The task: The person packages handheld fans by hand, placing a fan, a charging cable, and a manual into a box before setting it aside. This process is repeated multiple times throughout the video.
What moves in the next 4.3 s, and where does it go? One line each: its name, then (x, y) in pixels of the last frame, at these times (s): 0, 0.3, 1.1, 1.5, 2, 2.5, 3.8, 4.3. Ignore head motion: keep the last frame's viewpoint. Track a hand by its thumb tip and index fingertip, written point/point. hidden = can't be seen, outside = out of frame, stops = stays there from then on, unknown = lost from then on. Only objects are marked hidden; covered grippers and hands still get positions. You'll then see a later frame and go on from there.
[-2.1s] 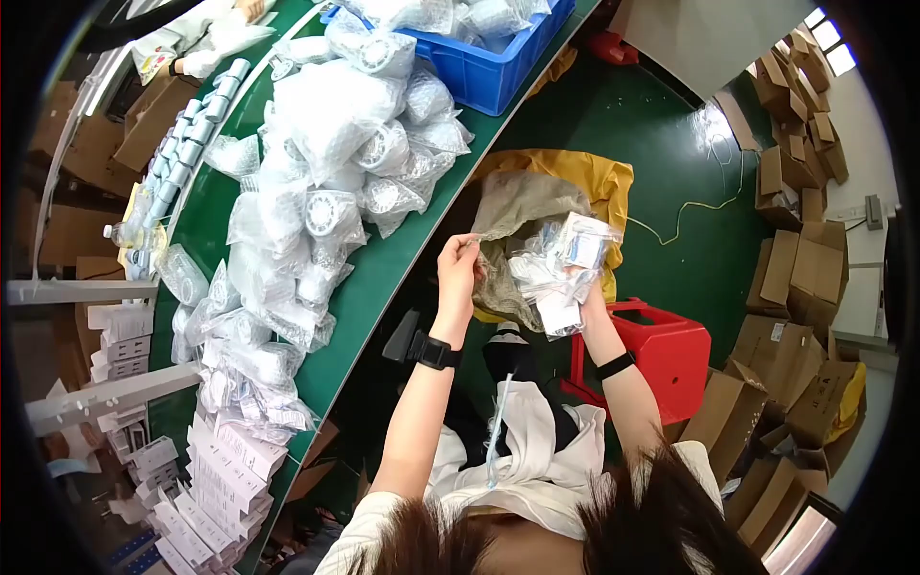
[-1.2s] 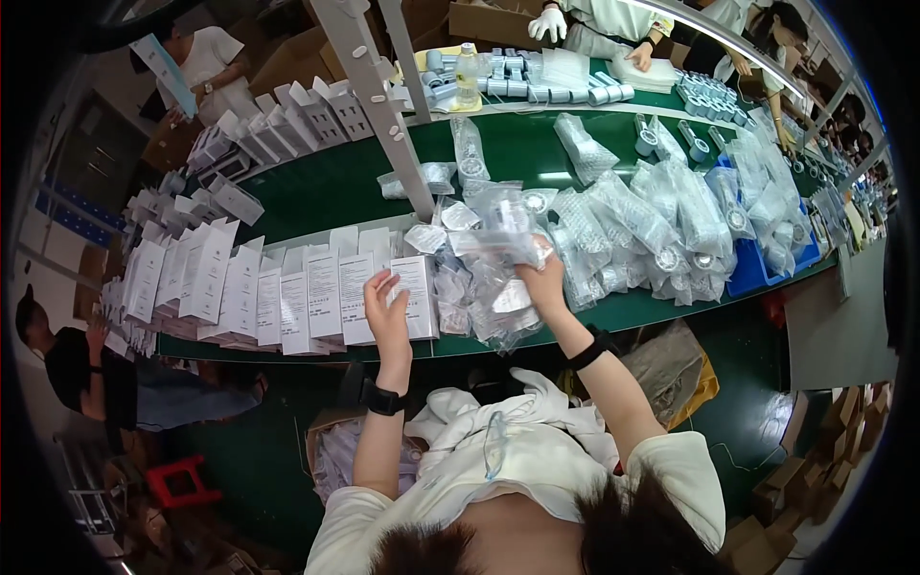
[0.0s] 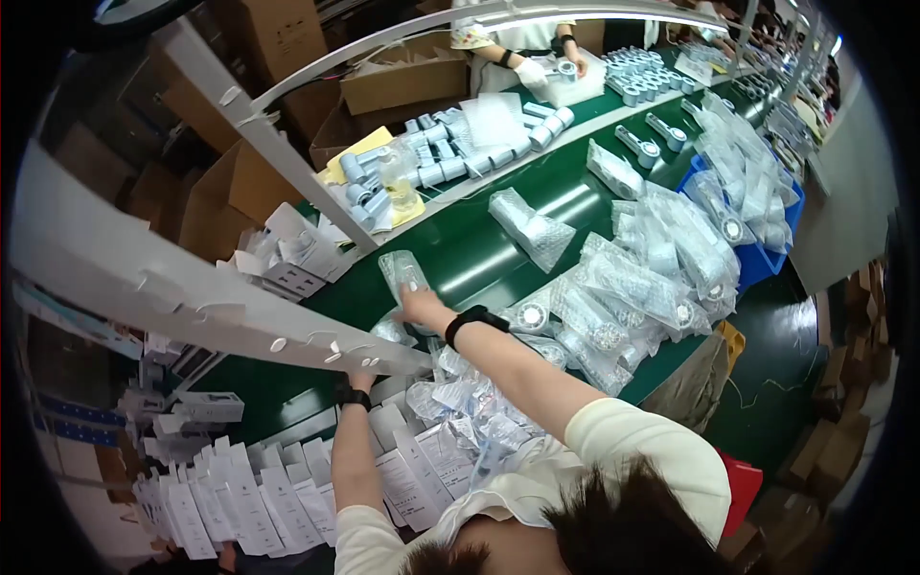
bubble-wrapped handheld fan: (407, 283) (426, 276) hidden hidden hidden hidden hidden hidden
bubble-wrapped handheld fan: (391, 333) (348, 389) (582, 353) (576, 355) hidden hidden hidden hidden
bubble-wrapped handheld fan: (530, 230) (530, 230) (500, 240) (526, 254) (610, 353) (597, 345) hidden hidden
bubble-wrapped handheld fan: (614, 170) (614, 170) (614, 170) (614, 170) (614, 170) (574, 197) hidden hidden
white product box: (448, 457) (448, 457) (448, 457) (448, 457) (448, 457) (448, 457) (428, 441) (491, 397)
left hand: (384, 355)/(372, 343) (341, 431)/(323, 421) (573, 382)/(559, 361) (513, 346)/(501, 326) (586, 362)/(590, 315) (589, 373)/(621, 346) (444, 494)/(393, 474) (367, 564)/(341, 550)
right hand: (403, 310)/(405, 275) (420, 295)/(419, 265) (504, 267)/(501, 232) (552, 276)/(535, 249) (598, 329)/(579, 320) (581, 205)/(584, 177) (430, 478)/(396, 407) (498, 458)/(490, 345)

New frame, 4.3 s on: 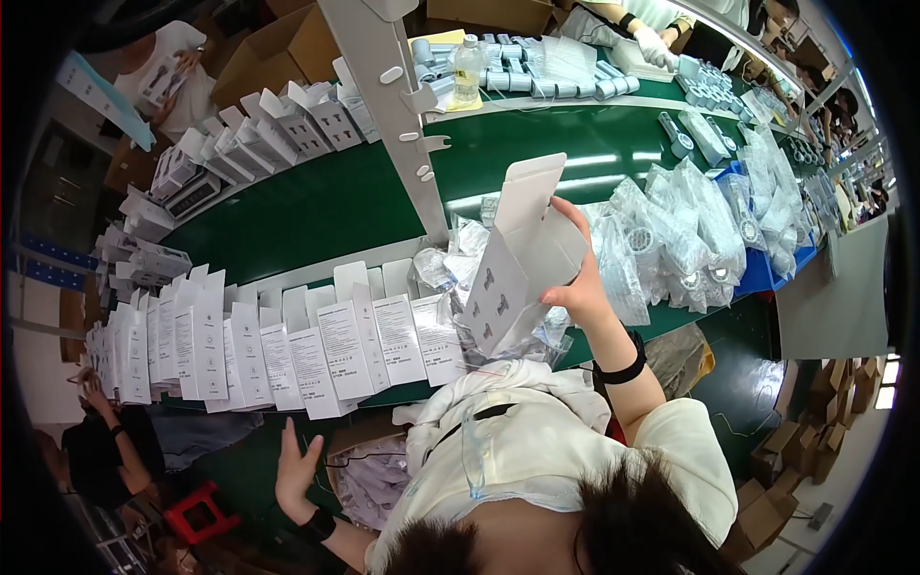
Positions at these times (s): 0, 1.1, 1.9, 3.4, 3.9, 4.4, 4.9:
white product box: (520, 266) (389, 260) (403, 272) (365, 296) (365, 301) (329, 227) (328, 177)
bubble-wrapped handheld fan: hidden (523, 222) (450, 234) (389, 286) (381, 287) (331, 203) (330, 180)
white product box: hidden hidden hidden (294, 354) (294, 354) (294, 354) (355, 339)
left hand: (313, 441)/(287, 420) (415, 319)/(372, 273) (441, 306)/(389, 297) (371, 308)/(362, 299) (364, 303)/(358, 296) (311, 299)/(279, 279) (384, 341)/(349, 315)
right hand: (540, 303)/(552, 198) (522, 227)/(516, 210) (447, 219)/(479, 189) (419, 309)/(413, 302) (411, 319)/(387, 307) (347, 258)/(370, 167) (341, 209)/(361, 163)

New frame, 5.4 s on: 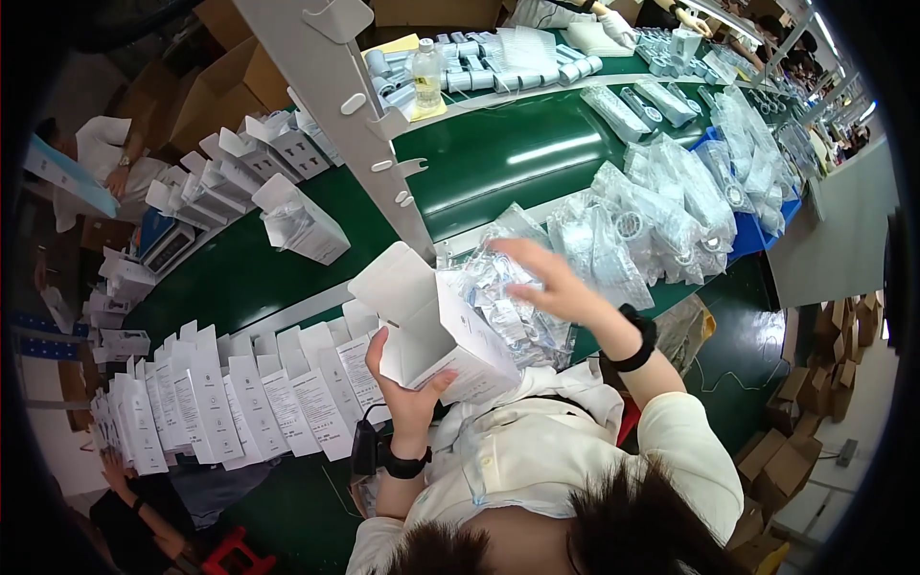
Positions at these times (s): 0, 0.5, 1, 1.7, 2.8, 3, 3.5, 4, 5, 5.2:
white product box: (438, 333) (409, 318) (423, 301) (415, 310) (384, 341) (379, 336) (392, 330) (319, 206) (277, 242) (277, 242)
bubble-wrapped handheld fan: (575, 247) (575, 247) (550, 242) (408, 301) (344, 383) (347, 372) (324, 381) (296, 211) hidden hidden
bagged charging cable: hidden hidden hidden hidden (484, 307) (380, 360) hidden hidden hidden hidden
white product box: hidden hidden hidden hidden (316, 405) (316, 405) (316, 405) (322, 380) (425, 320) (431, 304)
bubble-wrapped handheld fan: (615, 114) (615, 114) (615, 114) (615, 114) (615, 114) (615, 114) (615, 114) (615, 114) (513, 149) (504, 157)
left hand: (451, 373)/(376, 336) (447, 349)/(387, 326) (451, 339)/(399, 315) (461, 323)/(398, 309) (381, 370)/(367, 370) (369, 360)/(359, 358) (355, 361)/(335, 349) (347, 386)/(309, 376) (454, 365)/(401, 321) (462, 349)/(409, 310)
right hand: (520, 277)/(510, 241) (548, 265)/(565, 230) (562, 260)/(554, 211) (459, 294)/(440, 285) (479, 339)/(473, 304) (403, 375)/(384, 367) (405, 369)/(372, 295) (318, 233)/(333, 171) (513, 155)/(518, 133) (502, 161)/(509, 128)

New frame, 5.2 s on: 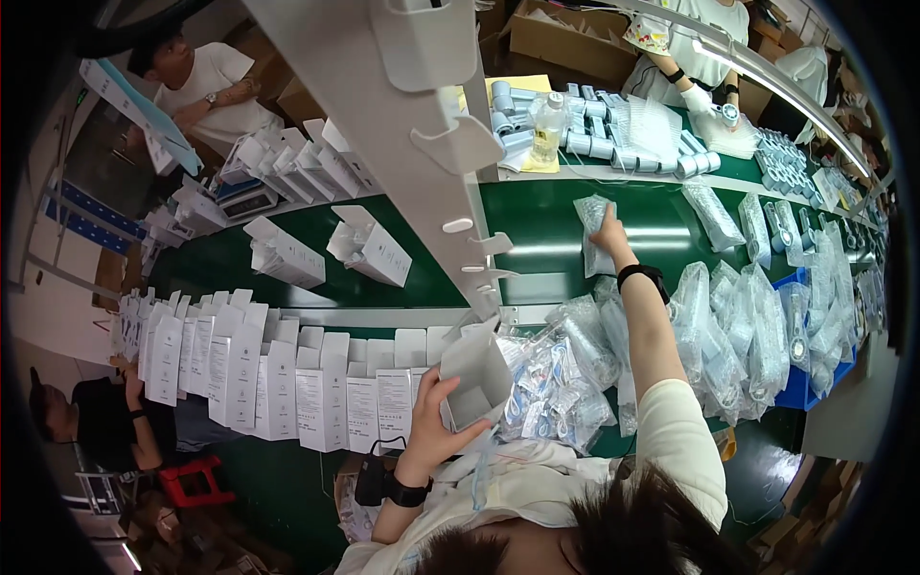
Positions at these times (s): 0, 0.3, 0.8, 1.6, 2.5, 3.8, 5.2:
white product box: (476, 377) (483, 351) (442, 360) (418, 374) (437, 310) (346, 249) (346, 249)
bubble-wrapped handheld fan: (597, 234) (584, 261) (439, 442) (355, 467) (362, 364) hidden hidden
white product box: hidden hidden hidden hidden (306, 412) (405, 375) (387, 381)
bubble-wrapped handheld fan: (710, 214) (710, 214) (710, 214) (710, 214) (710, 214) (645, 207) (368, 446)
left hand: (488, 422)/(453, 376) (499, 402)/(454, 360) (467, 404)/(407, 386) (395, 401)/(389, 395) (345, 390)/(306, 370) (434, 419)/(379, 382) (413, 420)/(369, 397)
right hand: (594, 237)/(610, 205) (598, 249)/(612, 205) (525, 366)/(522, 344) (468, 364)/(467, 364) (417, 358)/(437, 283) (644, 210)/(658, 189) (500, 346)/(503, 328)

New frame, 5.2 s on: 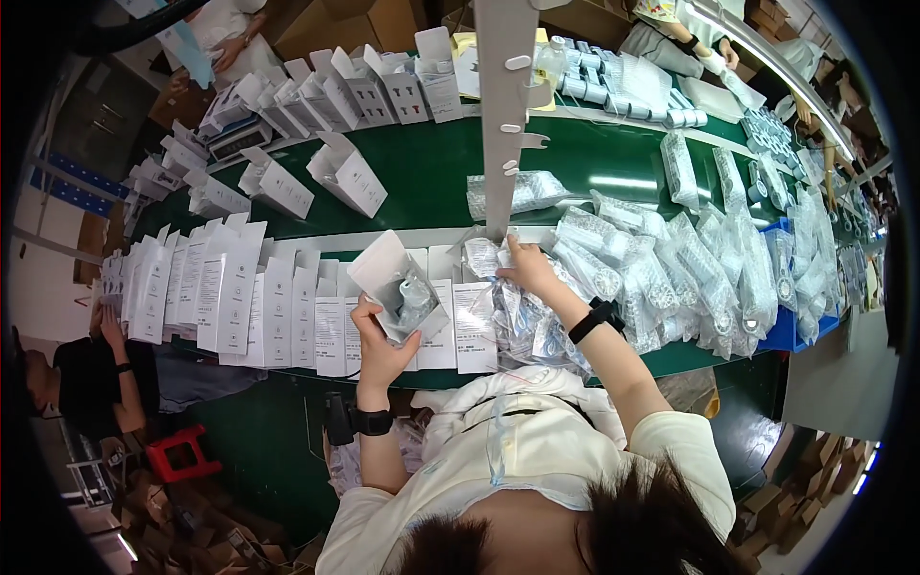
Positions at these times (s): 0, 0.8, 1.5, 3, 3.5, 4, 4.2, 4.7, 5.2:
white product box: (398, 287) (386, 294) (374, 169) (270, 199) stops
bubble-wrapped handheld fan: (411, 299) (372, 309) (355, 166) hidden hidden hidden hidden hidden hidden
bagged charging cable: (489, 259) (404, 301) hidden hidden hidden hidden hidden hidden hidden
white product box: hidden (322, 335) (332, 321) (410, 281) (413, 271) (397, 295) (393, 291) (390, 282) (384, 286)
bubble-wrapped handheld fan: (520, 193) (520, 193) (520, 193) (498, 282) (428, 254) (414, 298) (416, 292) (419, 276) (421, 281)
bagged charging cable: hidden hidden hidden hidden hidden (479, 245) (474, 257) (398, 317) (410, 300)
left hand: (422, 332)/(379, 305) (388, 309)/(384, 306) (367, 327)/(345, 297) (425, 309)/(406, 262) (460, 298)/(401, 279) (421, 321)/(378, 298) (408, 313)/(392, 300) (392, 295)/(387, 293) (388, 295)/(386, 297)
right hand: (504, 267)/(506, 250) (416, 341)/(405, 330) (377, 200)/(398, 146) (476, 278)/(501, 226) (450, 251)/(461, 220) (478, 259)/(466, 243) (486, 256)/(473, 235) (418, 316)/(401, 308) (429, 321)/(404, 300)

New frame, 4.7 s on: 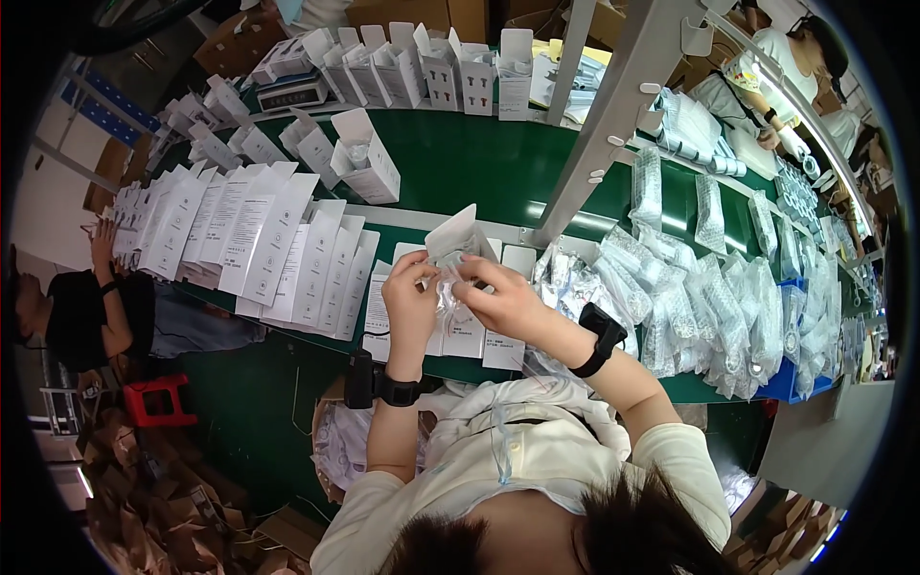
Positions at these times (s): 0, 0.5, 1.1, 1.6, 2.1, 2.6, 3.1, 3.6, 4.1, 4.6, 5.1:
white product box: (460, 259) (455, 261) (436, 144) (419, 148) stops
bubble-wrapped handheld fan: (457, 264) (454, 270) (444, 146) hidden hidden hidden hidden hidden hidden hidden hidden
white product box: (378, 313) (378, 313) (386, 320) (368, 286) (478, 257) (480, 294) (468, 267) (470, 266) (466, 258) (470, 227) (441, 112)
bubble-wrapped handheld fan: (647, 187) (647, 187) (647, 187) (647, 187) (620, 187) (667, 227) (517, 263) (493, 273) (456, 277) (492, 227) (460, 102)
bagged charging cable: hidden hidden hidden hidden hidden hidden (538, 264) (525, 257) (467, 269) hidden hidden
left hand: (442, 276)/(436, 273) (438, 275)/(434, 276) (393, 306)/(369, 292) (385, 314)/(332, 287) (487, 303)/(462, 250) (511, 312)/(464, 273) (472, 308)/(432, 271) (459, 278)/(449, 269) (445, 259)/(440, 255) (416, 263)/(394, 240) (414, 291)/(405, 271)
right hand: (470, 301)/(459, 288) (474, 309)/(458, 282) (429, 175)/(479, 123) (571, 242)/(577, 243) (617, 186)/(648, 162) (533, 257)/(561, 223) (548, 269)/(538, 264) (547, 269)/(549, 250) (479, 293)/(468, 278) (471, 268)/(496, 195) (428, 144)/(473, 104)

